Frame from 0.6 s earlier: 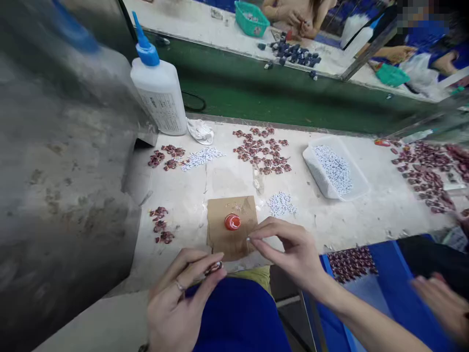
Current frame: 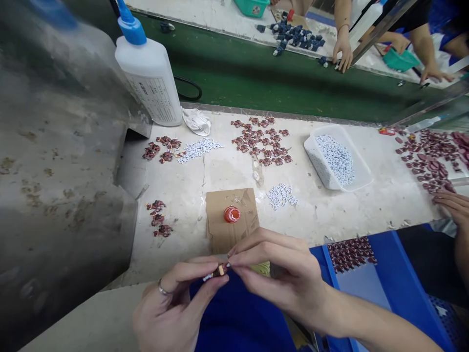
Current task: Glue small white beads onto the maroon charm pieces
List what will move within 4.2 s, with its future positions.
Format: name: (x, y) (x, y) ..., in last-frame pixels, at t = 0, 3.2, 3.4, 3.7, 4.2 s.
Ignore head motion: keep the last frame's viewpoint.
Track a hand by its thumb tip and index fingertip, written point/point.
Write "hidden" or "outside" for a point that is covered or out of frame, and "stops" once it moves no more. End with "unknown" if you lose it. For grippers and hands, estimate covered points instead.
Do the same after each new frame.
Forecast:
maroon charm piece: (219, 271) hidden (173, 291) (209, 250) (207, 245)
right hand: (238, 271)/(230, 270) (266, 200)/(267, 204) (267, 202)/(266, 205) (251, 214)/(246, 214) (244, 214)/(236, 217)

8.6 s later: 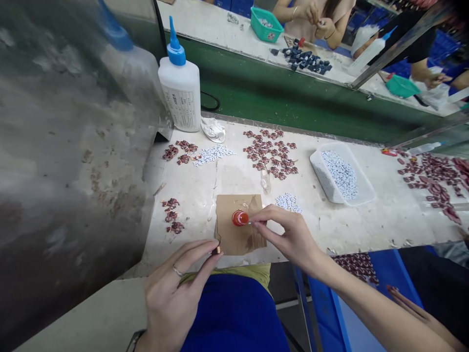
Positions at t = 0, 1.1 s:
maroon charm piece: (215, 251) (234, 249)
left hand: (215, 255)/(217, 248) (233, 252)/(235, 246)
right hand: (256, 224)/(250, 225) (251, 256)/(236, 250)

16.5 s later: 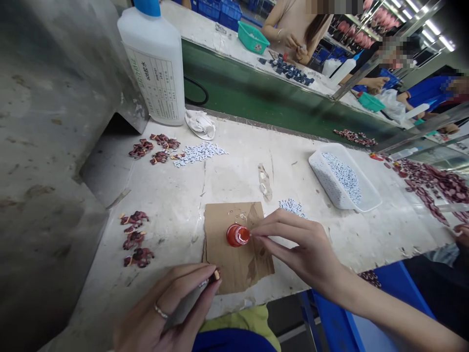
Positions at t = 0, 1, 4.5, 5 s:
maroon charm piece: hidden (232, 277) hidden (196, 291)
small white bead: (249, 233) (241, 273) hidden hidden
small white bead: hidden hidden (276, 239) (257, 236)
right hand: (259, 237)/(251, 239) (251, 279)/(244, 282) (285, 241)/(278, 243) (267, 240)/(258, 242)

